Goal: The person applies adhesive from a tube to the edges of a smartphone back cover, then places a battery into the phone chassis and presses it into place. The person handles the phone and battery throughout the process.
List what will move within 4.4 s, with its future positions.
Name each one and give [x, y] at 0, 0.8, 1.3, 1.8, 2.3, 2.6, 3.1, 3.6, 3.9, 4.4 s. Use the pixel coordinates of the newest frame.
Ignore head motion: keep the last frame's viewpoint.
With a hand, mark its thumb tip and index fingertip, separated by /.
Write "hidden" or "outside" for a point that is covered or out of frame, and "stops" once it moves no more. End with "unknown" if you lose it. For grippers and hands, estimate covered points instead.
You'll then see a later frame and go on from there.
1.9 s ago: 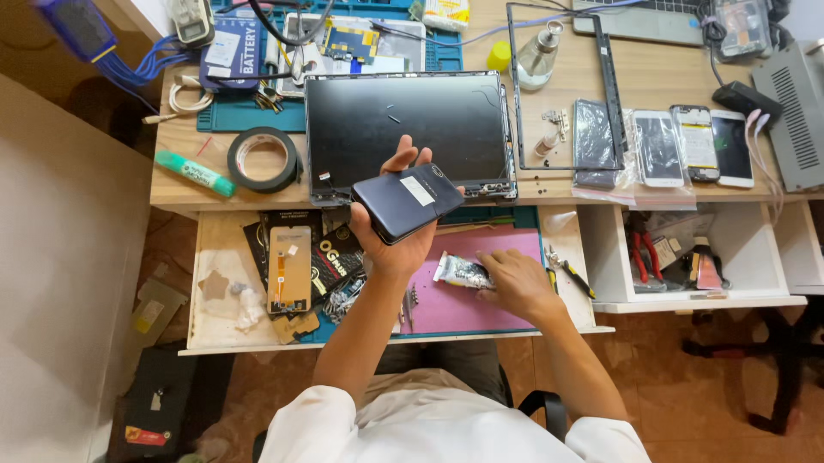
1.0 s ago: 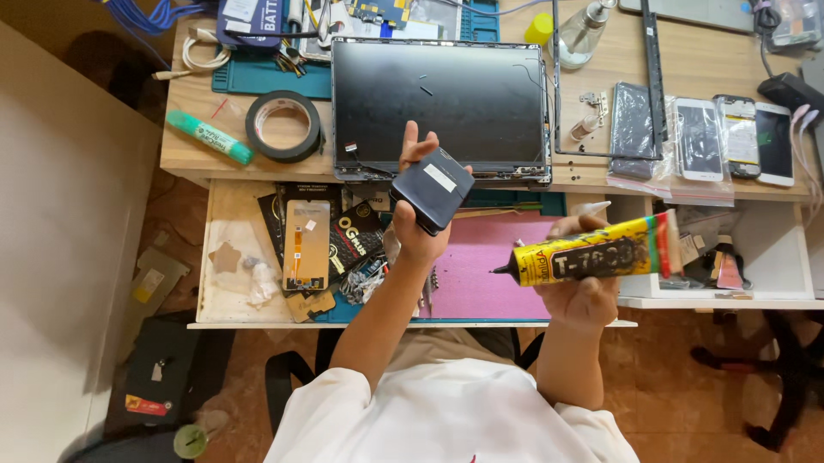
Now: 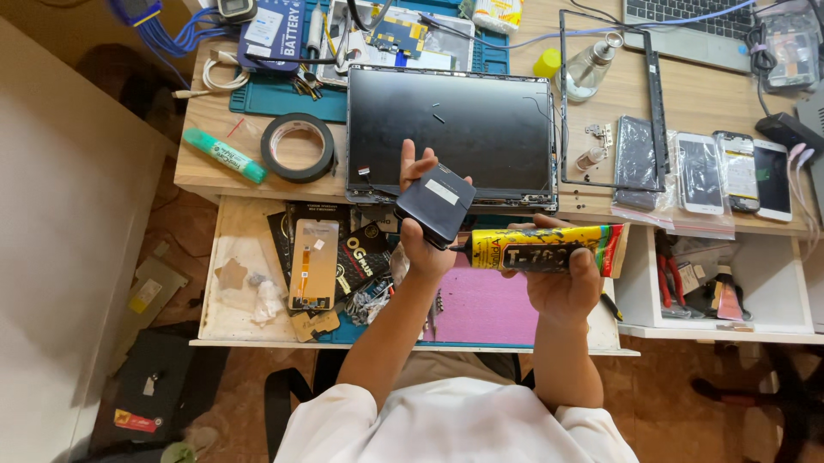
yellow adhesive tube: [541, 250] [533, 249] [530, 250] [529, 248] [527, 243] [527, 240] stops
left hand: [401, 230]/[405, 148] [398, 229]/[411, 156] [398, 230]/[414, 161] [396, 233]/[411, 160] [396, 233]/[412, 157] [394, 231]/[415, 161] [395, 227]/[426, 167] [391, 229]/[428, 172] stops
right hand: [585, 254]/[539, 217] [590, 250]/[532, 216] [586, 248]/[529, 217] [587, 245]/[528, 216] [587, 234]/[525, 208] [586, 231]/[525, 207] [580, 231]/[546, 206] [579, 229]/[551, 211] [577, 232]/[549, 213] [583, 229]/[555, 208]

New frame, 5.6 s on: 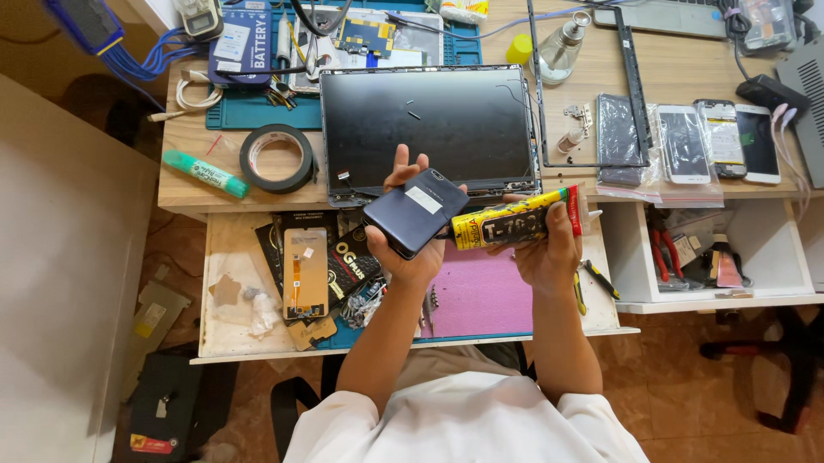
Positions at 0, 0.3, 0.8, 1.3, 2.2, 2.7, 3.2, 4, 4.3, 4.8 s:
yellow adhesive tube: [514, 221] [515, 221] [515, 220] [519, 218] [522, 217] [523, 216] [523, 215] [526, 214] [529, 215] [533, 212]
left hand: [363, 230]/[403, 177] [360, 232]/[405, 177] [357, 232]/[402, 177] [357, 230]/[404, 175] [354, 230]/[401, 176] [350, 232]/[401, 177] [347, 234]/[401, 178] [344, 237]/[401, 178] stops
right hand: [563, 208]/[529, 194] [566, 208]/[515, 196] [565, 209]/[512, 196] [566, 208]/[517, 196] [567, 205]/[516, 194] [565, 206]/[516, 194] [568, 203]/[518, 193] [569, 203]/[523, 193] stops

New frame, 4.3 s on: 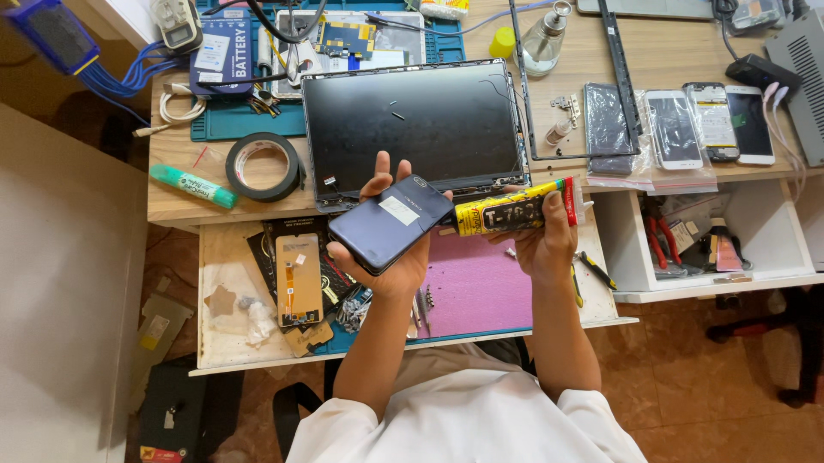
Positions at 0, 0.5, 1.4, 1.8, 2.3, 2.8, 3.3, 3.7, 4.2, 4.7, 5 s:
dark blue smartphone: [390, 223] [391, 223] [388, 227] [388, 228] [390, 229] [369, 232] [386, 230] [407, 229] [430, 231] [431, 223] [435, 217]
yellow adhesive tube: [515, 212] [518, 209] [522, 207] [524, 206] [526, 205] [528, 238] [485, 267] [499, 267] stops
left hand: [326, 248]/[382, 185] [324, 251]/[381, 185] [320, 255]/[378, 187] [318, 256]/[378, 187] [319, 255]/[379, 188] [314, 266]/[353, 194] [313, 251]/[379, 186] [337, 209]/[423, 186] [367, 200]/[453, 189] [341, 201]/[432, 162] [442, 267]/[435, 180]
right hand: [557, 198]/[508, 189] [561, 199]/[514, 187] [565, 196]/[522, 184] [568, 196]/[529, 185] [570, 194]/[531, 185] [551, 215]/[534, 221] [464, 249]/[479, 263] [483, 280]/[493, 208] [448, 279]/[443, 173] [453, 273]/[454, 173] [456, 267]/[461, 166]

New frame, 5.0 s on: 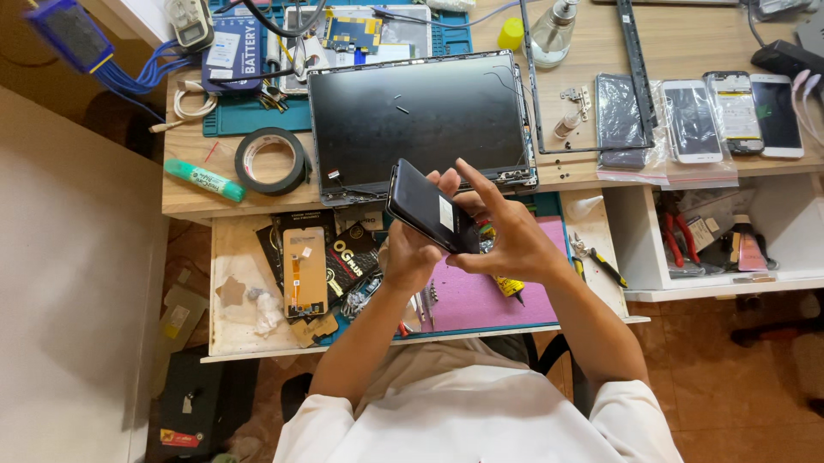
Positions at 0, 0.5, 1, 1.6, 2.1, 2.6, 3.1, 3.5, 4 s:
dark blue smartphone: [433, 212] [435, 212] [436, 209] [390, 176] [384, 180] [369, 172] [356, 178] stops
yellow adhesive tube: [498, 264] [498, 264] [498, 264] [490, 253] [510, 256] [560, 231] [507, 225] [501, 223] [500, 221]
left hand: [438, 262]/[435, 175] [447, 245]/[439, 181] [448, 236]/[439, 178] [360, 180]/[404, 141] [350, 195]/[401, 139] [349, 197]/[373, 131] [336, 199]/[356, 142] stops
right hand: [455, 263]/[460, 161] [454, 272]/[462, 163] [450, 272]/[464, 159] [483, 281]/[506, 249] [514, 285]/[511, 239] [554, 262]/[564, 199] [536, 225]/[505, 197] [529, 223]/[499, 197] [526, 220]/[496, 195]

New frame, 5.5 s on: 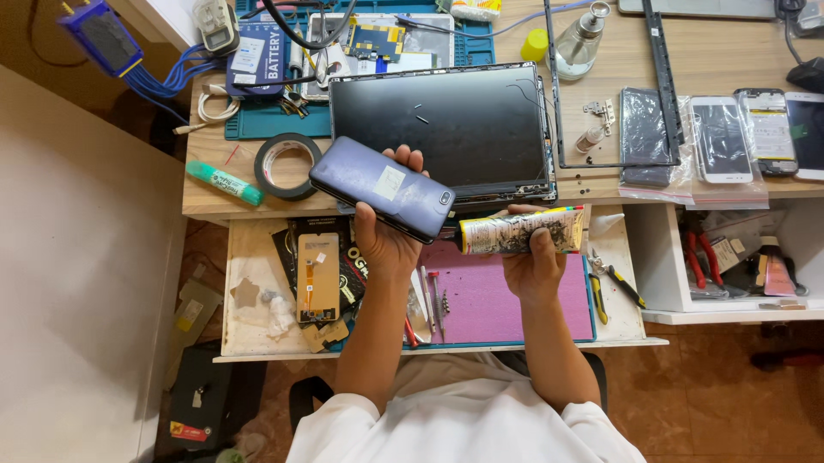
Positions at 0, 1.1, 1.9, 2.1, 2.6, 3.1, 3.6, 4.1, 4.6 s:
yellow adhesive tube: [520, 233] [521, 229] [551, 224] [549, 224] [546, 229] [545, 230] [535, 224] stops
left hand: [360, 208]/[386, 151] [361, 208]/[389, 152] [352, 213]/[391, 154] [353, 221]/[397, 157] [349, 233]/[409, 156] [352, 230]/[410, 155] [353, 214]/[403, 160] stops
right hand: [545, 231]/[521, 207] [543, 228]/[519, 202] [588, 227]/[550, 199] [575, 224]/[558, 198] [580, 225]/[542, 203] [576, 224]/[544, 203] [561, 222]/[555, 198] [558, 219]/[554, 199] [554, 220]/[552, 199]

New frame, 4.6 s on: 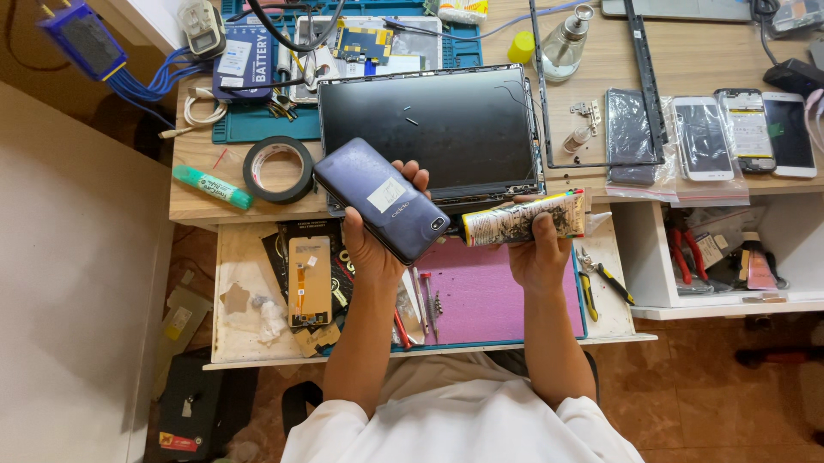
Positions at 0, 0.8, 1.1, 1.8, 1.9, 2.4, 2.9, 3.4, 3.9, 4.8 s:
dark blue smartphone: [381, 199] [382, 199] [382, 200] [383, 199] [383, 199] [385, 201] [389, 204] [429, 237] [456, 278] [481, 234]
yellow adhesive tube: [521, 221] [522, 220] [523, 219] [524, 217] [525, 217] [524, 215] [505, 240] [485, 275] stops
right hand: [544, 220]/[541, 199] [541, 218]/[549, 193] [544, 217]/[548, 196] [544, 215]/[545, 195] [542, 216]/[548, 194] [545, 213]/[548, 189] [492, 233]/[495, 231] [502, 223]/[507, 191] [476, 268]/[437, 296] [506, 241]/[480, 192]

